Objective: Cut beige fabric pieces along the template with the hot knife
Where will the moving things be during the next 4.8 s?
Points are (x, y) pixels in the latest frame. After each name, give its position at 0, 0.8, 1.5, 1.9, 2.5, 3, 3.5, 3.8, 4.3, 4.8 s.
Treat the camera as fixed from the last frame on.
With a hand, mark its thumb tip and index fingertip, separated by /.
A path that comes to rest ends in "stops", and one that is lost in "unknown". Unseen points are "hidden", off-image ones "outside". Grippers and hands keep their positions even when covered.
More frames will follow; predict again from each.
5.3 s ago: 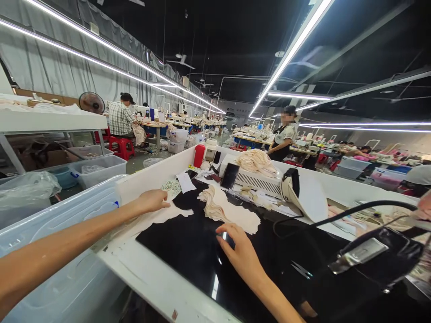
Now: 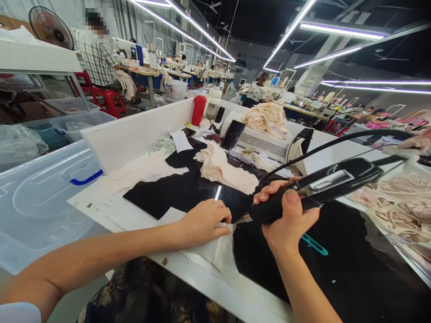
beige fabric piece with white panel: (210, 249) (208, 261) (209, 260) (210, 263) (210, 264) (210, 264) (207, 236) (192, 215) (189, 217) (189, 216)
black corded hot knife: (315, 189) (311, 189) (311, 188) (314, 189) (305, 189) (299, 186) (319, 190) (353, 215) (360, 215) (356, 213)
left hand: (228, 233)/(227, 225) (229, 247)/(225, 244) (225, 239)/(227, 246) (224, 237)/(224, 245) (224, 237)/(225, 245) (228, 237)/(224, 241) (218, 222)/(213, 223) (222, 232)/(226, 229) (234, 258)/(236, 242) (233, 259)/(236, 242)
right hand: (284, 187)/(296, 183) (281, 187)/(292, 183) (280, 186)/(290, 182) (285, 188)/(296, 183) (278, 186)/(290, 182) (272, 185)/(286, 182) (284, 185)/(301, 182) (303, 200)/(319, 196) (304, 203)/(314, 196) (300, 203)/(310, 198)

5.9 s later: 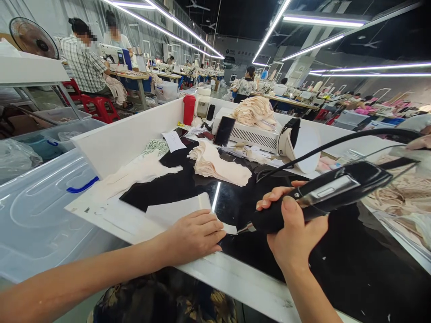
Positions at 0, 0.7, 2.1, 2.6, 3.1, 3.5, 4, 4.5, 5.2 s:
beige fabric piece with white panel: (187, 211) (189, 209) (188, 210) (189, 210) (190, 209) (208, 211) (200, 236) (196, 231) (195, 231)
black corded hot knife: (318, 195) (313, 200) (302, 188) (295, 192) (309, 196) (311, 185) (302, 178) (293, 175) (281, 170)
left hand: (224, 248)/(226, 234) (220, 246)/(219, 232) (221, 242)/(219, 232) (221, 242)/(219, 232) (220, 241)/(220, 231) (205, 221)/(209, 220) (212, 218)/(214, 218) (217, 228)/(230, 212) (213, 226)/(221, 213)
right hand: (279, 192)/(294, 185) (280, 193)/(297, 185) (270, 184)/(286, 178) (260, 188)/(274, 181) (271, 192)/(287, 185) (278, 181)/(294, 178) (278, 172)/(288, 170) (267, 173)/(273, 174) (256, 169)/(264, 170)

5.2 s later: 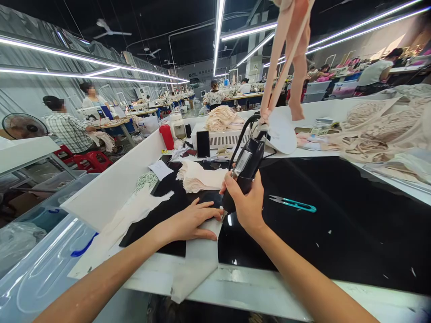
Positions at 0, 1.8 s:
black corded hot knife: (245, 169) (241, 180)
right hand: (224, 176)/(235, 173) (221, 187)/(230, 182)

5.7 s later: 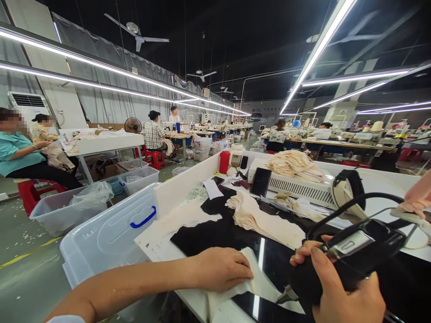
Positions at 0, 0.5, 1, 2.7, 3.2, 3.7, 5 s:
beige fabric piece with white panel: (248, 286) (248, 287) (250, 287) (244, 290) (240, 292) (243, 291) (239, 290)
black corded hot knife: hidden hidden (352, 257) (399, 282) (389, 281) (379, 281) (310, 220)
left hand: (247, 284)/(253, 282) (246, 284)/(254, 283) (244, 282)/(253, 283) (252, 270)/(260, 269) (251, 275)/(255, 275) (251, 274)/(257, 273) (247, 271)/(258, 274)

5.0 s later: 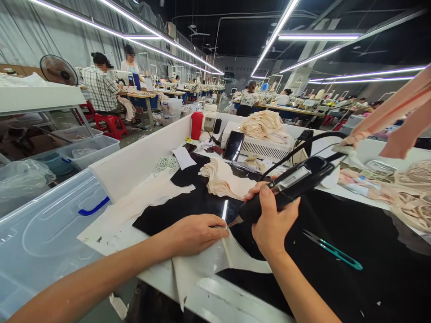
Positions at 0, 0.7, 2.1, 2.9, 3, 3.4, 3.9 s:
beige fabric piece with white panel: (212, 257) (213, 258) (211, 265) (214, 267) (213, 266) (212, 240) (210, 240)
black corded hot knife: (288, 186) (298, 193) (304, 201) (361, 219) (367, 225) (380, 236) (358, 224)
left hand: (220, 238)/(230, 237) (219, 238)/(229, 238) (226, 250)/(234, 251) (234, 251)/(239, 249) (241, 259)/(243, 258) (243, 273)/(248, 266) (240, 271)/(247, 265)
right hand: (261, 184)/(273, 181) (266, 192)/(280, 187) (272, 197)/(284, 192) (311, 212)/(324, 205) (318, 217)/(331, 211) (325, 227)/(341, 221) (312, 218)/(324, 213)

